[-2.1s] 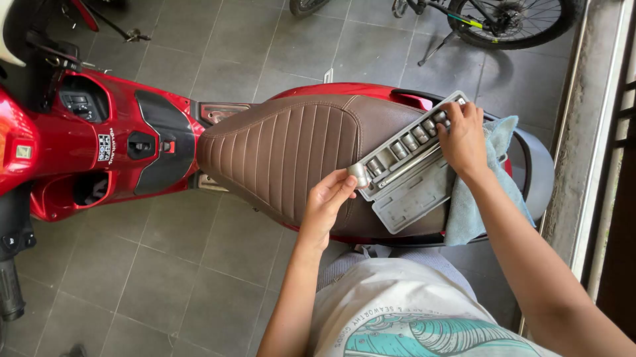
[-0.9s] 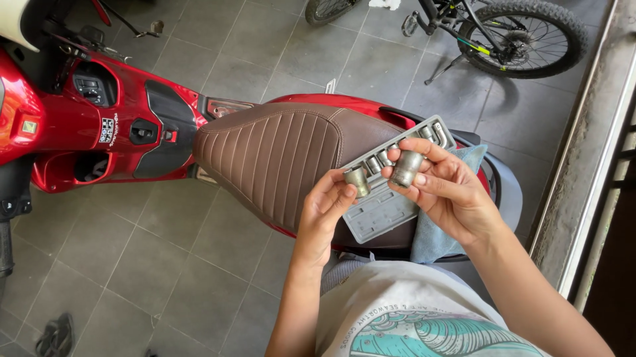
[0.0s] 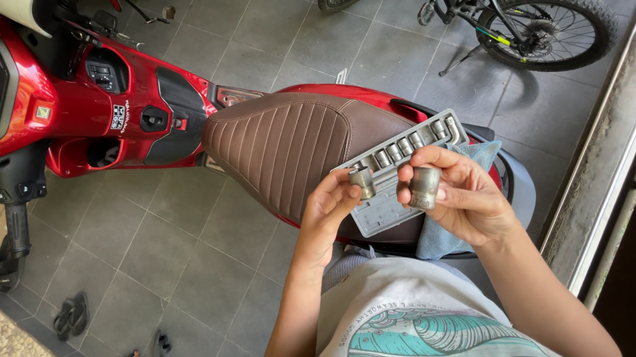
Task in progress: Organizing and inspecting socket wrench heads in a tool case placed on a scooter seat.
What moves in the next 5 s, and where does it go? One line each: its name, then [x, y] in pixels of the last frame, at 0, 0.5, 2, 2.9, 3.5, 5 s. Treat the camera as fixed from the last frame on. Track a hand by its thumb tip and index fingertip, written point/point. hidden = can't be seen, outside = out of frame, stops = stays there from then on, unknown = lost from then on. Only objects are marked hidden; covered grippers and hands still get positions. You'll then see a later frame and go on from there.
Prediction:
bunch of metal sockets: [362, 182] [343, 176] [311, 190] [340, 201] [354, 190] [322, 193]
large steel socket: [424, 187] [416, 142] [348, 179] stops
steel socket: [405, 146] [405, 146] [405, 146] [405, 146] [388, 168] [372, 181]
left hand: [358, 188]/[362, 178] [335, 177]/[348, 171] [300, 171]/[315, 177] [326, 183]/[342, 187] [368, 183]/[382, 190] [356, 194]/[343, 184]
right hand: [439, 193]/[417, 161] [425, 145]/[411, 122] [426, 160]/[426, 145] [421, 153]/[419, 144] [400, 172]/[400, 165] [382, 184]/[377, 165]

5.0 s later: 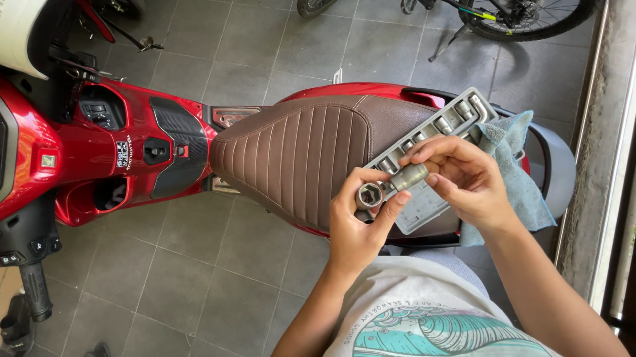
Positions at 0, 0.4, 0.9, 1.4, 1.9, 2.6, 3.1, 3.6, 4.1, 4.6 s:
bunch of metal sockets: [369, 198] [378, 198] [408, 181] [410, 206] [364, 200] [347, 202] [350, 200] [355, 201] [366, 192] [401, 173]
steel socket: [408, 178] [415, 176] [432, 165] [407, 203] hidden hidden hidden hidden hidden hidden
steel socket: [416, 144] [416, 144] [416, 144] [416, 144] [416, 144] [416, 144] [422, 144] [427, 145] [417, 140] [426, 157]
left hand: [407, 193]/[389, 186] [417, 192]/[399, 184] [437, 176]/[428, 176] [393, 187]/[412, 184] [338, 185]/[362, 189] [334, 183]/[347, 189] [338, 180]/[352, 187] [345, 181]/[358, 189] [364, 171]/[372, 181] [422, 161]/[419, 166]
right hand: [429, 179]/[420, 160] [439, 177]/[431, 159] [463, 173]/[457, 149] [420, 208]/[417, 195] [409, 182]/[403, 173] [420, 156]/[417, 144] [394, 176]/[384, 156] [412, 158]/[408, 143] [419, 146]/[424, 128] [441, 172]/[446, 148]

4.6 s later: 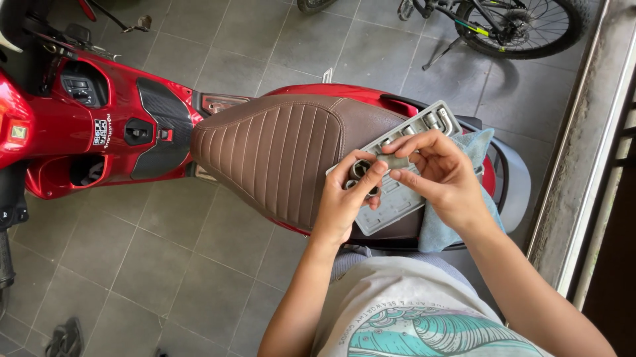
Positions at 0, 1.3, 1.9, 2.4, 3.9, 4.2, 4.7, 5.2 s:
bunch of metal sockets: [362, 176] [333, 182] [337, 188] [332, 188] [335, 197] [331, 201] [329, 205] [342, 207]
steel socket: [393, 162] [360, 170] [339, 200] hidden hidden hidden hidden hidden
small steel socket: [432, 121] [432, 121] [432, 121] [436, 123] [362, 164] [360, 172] [346, 182] [360, 194]
left hand: [382, 165]/[380, 170] [324, 159]/[340, 164] [330, 167]/[343, 168] [321, 167]/[333, 165] [330, 168]/[343, 168] [327, 171]/[341, 172] [327, 174]/[342, 177] [346, 189]/[349, 186]
right hand: [398, 178]/[403, 155] [360, 188]/[367, 164] [338, 212]/[339, 199] [439, 136]/[445, 121] [364, 176]/[364, 155] [359, 185]/[360, 168] [348, 195]/[344, 177] [359, 208]/[356, 189]

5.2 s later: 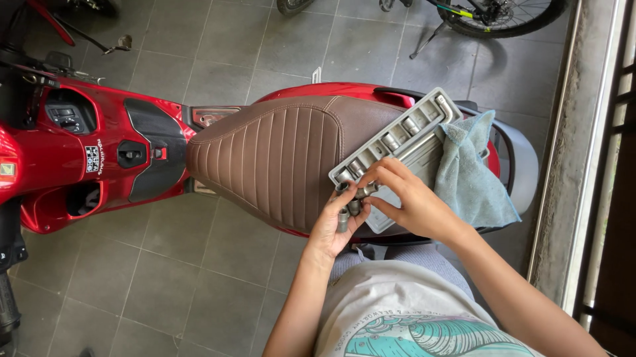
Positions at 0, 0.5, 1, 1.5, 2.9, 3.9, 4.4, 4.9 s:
bunch of metal sockets: [349, 205] [362, 200] [359, 206] [347, 200] [346, 198] [347, 194] [354, 194] [357, 182]
stepped steel socket: [410, 126] [414, 130] [418, 127] [409, 133] [418, 169] [428, 168] [422, 146] [431, 114]
left hand: [351, 187]/[353, 183] [364, 182]/[365, 182] [361, 187]/[362, 187] [350, 180]/[350, 180] [349, 178]/[352, 179] [350, 173]/[353, 173] [357, 172]/[359, 173] [342, 156]/[352, 156]
right hand: [367, 204]/[361, 185] [418, 138]/[420, 123] [411, 135]/[423, 117] [414, 143]/[413, 114] [416, 179]/[437, 164] [430, 181]/[444, 159] [424, 160]/[435, 132] [442, 115]/[416, 95]

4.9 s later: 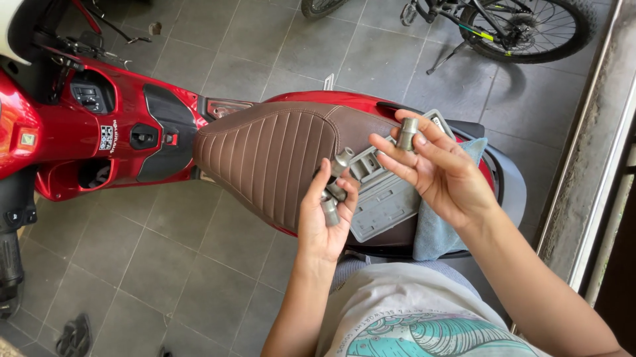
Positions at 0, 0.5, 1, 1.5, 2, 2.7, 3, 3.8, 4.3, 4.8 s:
bunch of metal sockets: [334, 190] [329, 205] [300, 213] [288, 215] [285, 222] [300, 207] [316, 208] [327, 209] [310, 206] [309, 203]
stepped steel socket: [406, 134] [389, 143] [347, 165] [330, 180] [325, 193] [404, 138] [449, 143] [411, 145] [403, 142] [403, 142]
steel socket: [384, 159] [384, 159] [384, 159] [384, 159] [384, 159] [384, 159] [384, 159] [384, 159] [383, 161] [357, 161]
left hand: [323, 163]/[333, 165] [313, 181]/[324, 179] [288, 186]/[302, 190] [280, 189]/[288, 190] [278, 194]/[285, 195] [295, 183]/[301, 186] [315, 187]/[316, 189] [321, 192]/[323, 195] [307, 188]/[310, 190] [309, 182]/[310, 185]
right hand: [419, 136]/[398, 114] [403, 145]/[396, 127] [349, 168]/[354, 147] [333, 183]/[331, 159] [327, 200]/[328, 174] [407, 141]/[402, 124] [451, 148]/[449, 133] [403, 160]/[403, 136] [384, 171]/[386, 161] [365, 173]/[370, 151]

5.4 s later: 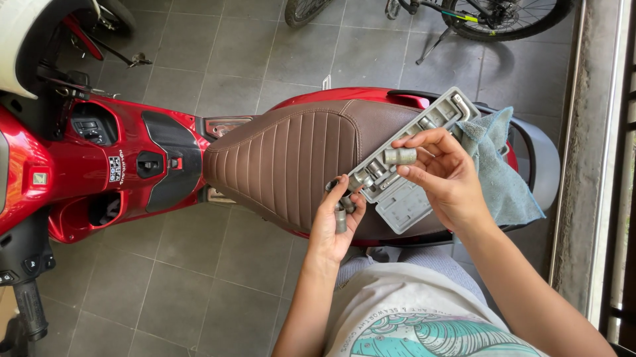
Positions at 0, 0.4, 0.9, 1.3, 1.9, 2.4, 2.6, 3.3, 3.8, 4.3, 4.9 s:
bunch of metal sockets: [344, 201] [343, 201] [371, 195] [380, 195] [372, 197] [345, 203] [340, 204] [336, 206] [340, 203] [345, 202] [351, 199]
stepped steel socket: [427, 123] [427, 123] [427, 123] [427, 123] [427, 131] [415, 135] [415, 135] [415, 135] [415, 135] [415, 135] hidden
steel socket: [399, 156] [461, 116] [479, 127] [470, 124] [441, 121] [426, 127] [423, 128] [424, 128] [424, 128] [424, 128] hidden
wide steel socket: [377, 168] [377, 168] [377, 168] [377, 168] [377, 168] [377, 168] [377, 168] [376, 171] [377, 166] [383, 159] [395, 148]
left hand: [344, 180]/[344, 183] [341, 179]/[341, 182] [367, 173]/[369, 175] [375, 175]/[377, 177] [367, 177]/[368, 179] [340, 183]/[342, 185] [335, 183]/[337, 186] [333, 185]/[333, 188] [336, 182]/[339, 183] [340, 182]/[342, 183] [350, 176]/[351, 179]
right hand: [403, 172]/[412, 146] [457, 128]/[472, 102] [477, 136]/[493, 125] [460, 132]/[469, 121] [424, 139]/[431, 131] [418, 145]/[423, 139] [414, 145]/[419, 139] [374, 177]/[373, 166] [379, 176]/[381, 159] [381, 168]/[392, 158] [395, 161]/[403, 138]

